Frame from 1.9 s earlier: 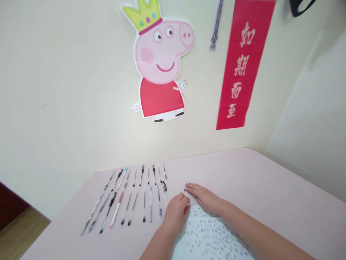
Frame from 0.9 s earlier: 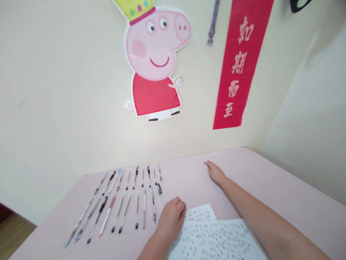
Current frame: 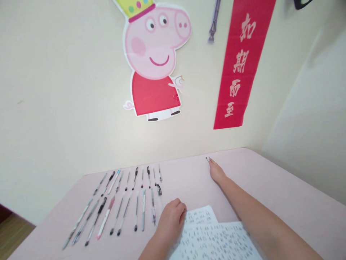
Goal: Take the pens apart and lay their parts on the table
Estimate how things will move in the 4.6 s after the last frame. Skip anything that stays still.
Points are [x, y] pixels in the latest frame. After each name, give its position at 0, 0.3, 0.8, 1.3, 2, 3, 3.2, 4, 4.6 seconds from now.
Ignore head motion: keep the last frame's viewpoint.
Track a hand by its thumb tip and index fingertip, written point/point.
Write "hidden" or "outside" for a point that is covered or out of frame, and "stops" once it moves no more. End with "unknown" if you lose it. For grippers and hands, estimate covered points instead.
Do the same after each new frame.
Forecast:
clear pen with black grip: [160, 196] [160, 196] [160, 196] [160, 196] [160, 196] [160, 192] [161, 193] [174, 191] [177, 193]
pen cap with black clip: [158, 189] [158, 189] [158, 189] [158, 189] [158, 189] [159, 189] [160, 189] [175, 185] [183, 187]
left hand: [183, 211]/[187, 215] [183, 211]/[186, 215] [182, 211]/[186, 215] [183, 211]/[186, 215] [181, 213]/[187, 211] [162, 202]/[163, 195] [162, 203]/[164, 191] [171, 202]/[175, 192] [172, 200]/[177, 192]
right hand: [212, 169]/[207, 159] [214, 165]/[210, 157] [214, 165]/[210, 157] [205, 169]/[199, 165] [182, 196]/[175, 196] [182, 198]/[175, 199] [182, 197]/[175, 198] [183, 189]/[180, 183] [186, 184]/[187, 189]

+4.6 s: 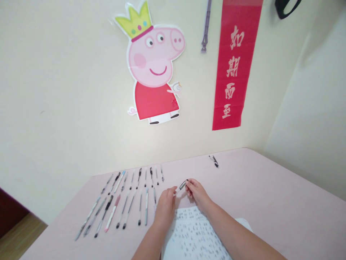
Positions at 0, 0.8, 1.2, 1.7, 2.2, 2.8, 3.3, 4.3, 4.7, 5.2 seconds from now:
left hand: [172, 196]/[177, 189] [175, 197]/[177, 196] [176, 198]/[177, 194] [176, 197]/[176, 191] [173, 197]/[175, 197] [172, 197]/[173, 197] [173, 198]/[176, 199] stops
right hand: [186, 181]/[186, 187] [180, 188]/[180, 190] [180, 187]/[179, 191] [182, 186]/[180, 189] [188, 180]/[186, 181] [187, 190]/[184, 190] [180, 189]/[179, 190] [179, 194]/[181, 197] [179, 191]/[182, 199] [178, 194]/[180, 193]

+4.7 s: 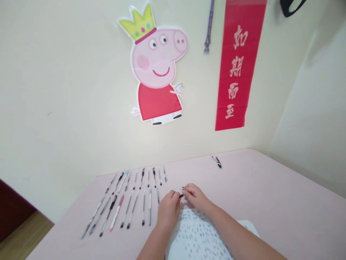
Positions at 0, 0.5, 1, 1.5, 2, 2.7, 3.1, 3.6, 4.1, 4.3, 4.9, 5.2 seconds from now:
clear pen with black grip: [179, 196] [178, 196] [179, 196] [178, 195] [178, 195] [175, 195] [176, 196] [177, 192] [176, 193] [176, 193] [179, 196] [184, 202]
thin pen refill: hidden hidden hidden hidden hidden hidden hidden hidden [186, 185] [188, 183] [198, 187] [190, 184]
left hand: [177, 199]/[181, 202] [178, 197]/[180, 200] [177, 198]/[180, 200] [177, 198]/[180, 198] [176, 198]/[179, 198] [175, 197]/[177, 198] [175, 198]/[177, 198] [176, 196]/[181, 192] [175, 196]/[179, 193] [174, 196]/[178, 193] [177, 199]/[182, 196] [181, 208]/[191, 203]
right hand: [183, 191]/[185, 199] [182, 194]/[183, 194] [183, 193]/[183, 193] [184, 193]/[183, 191] [185, 190]/[185, 192] [187, 196]/[183, 195] [184, 195]/[181, 189] [184, 189]/[180, 189] [191, 180]/[189, 183] [195, 178]/[193, 180] [203, 174]/[202, 177] [196, 177]/[195, 178]

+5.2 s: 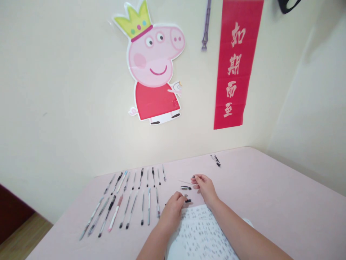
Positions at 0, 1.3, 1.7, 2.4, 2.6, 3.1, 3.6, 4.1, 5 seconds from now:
clear pen with black grip: [183, 201] [182, 196] [181, 195] [179, 192] [178, 192] [196, 171] [205, 160] stops
pen cap with black clip: [186, 188] [185, 190] [183, 191] hidden hidden hidden hidden hidden [208, 163]
thin pen refill: [189, 183] [184, 188] [182, 190] hidden hidden hidden hidden hidden hidden
left hand: [179, 207]/[190, 202] [175, 198]/[179, 200] [177, 197]/[182, 196] [175, 196]/[179, 193] [175, 196]/[178, 194] [177, 197]/[179, 195] [178, 197]/[182, 201] stops
right hand: [195, 176]/[194, 177] [192, 189]/[185, 190] [187, 190]/[181, 186] [184, 198]/[175, 194] [183, 198]/[175, 193] [203, 176]/[196, 171] [209, 164]/[206, 162] [208, 162]/[205, 162] [184, 185]/[180, 182]

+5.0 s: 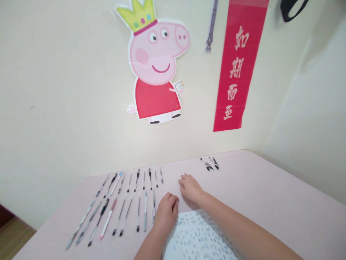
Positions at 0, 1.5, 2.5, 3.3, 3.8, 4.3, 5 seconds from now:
slim grey pen: [161, 176] [162, 176] [179, 185] [180, 187] [170, 190] [170, 190] [180, 193]
left hand: [175, 203]/[180, 204] [165, 199]/[166, 195] [168, 194]/[169, 199] [170, 194]/[170, 198] [169, 192]/[171, 192] [170, 194]/[172, 191] [174, 198]/[178, 195]
right hand: [183, 188]/[179, 185] [163, 194]/[159, 189] [183, 198]/[181, 201] [188, 196]/[183, 192] [180, 200]/[174, 192] [179, 200]/[176, 192] [185, 187]/[189, 198]

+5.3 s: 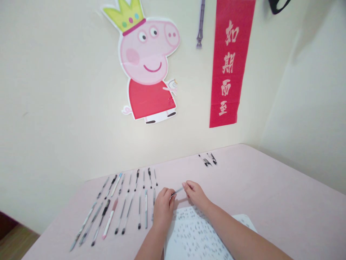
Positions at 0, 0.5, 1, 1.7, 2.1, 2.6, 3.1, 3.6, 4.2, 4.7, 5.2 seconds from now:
right hand: [182, 183]/[187, 193] [182, 183]/[187, 193] [183, 183]/[188, 193] [183, 184]/[188, 192] [183, 184]/[186, 191] [182, 184]/[182, 184] [182, 186]/[185, 191] [181, 186]/[182, 187] [182, 189]/[182, 187] [182, 186]/[185, 191] [182, 188]/[183, 188]

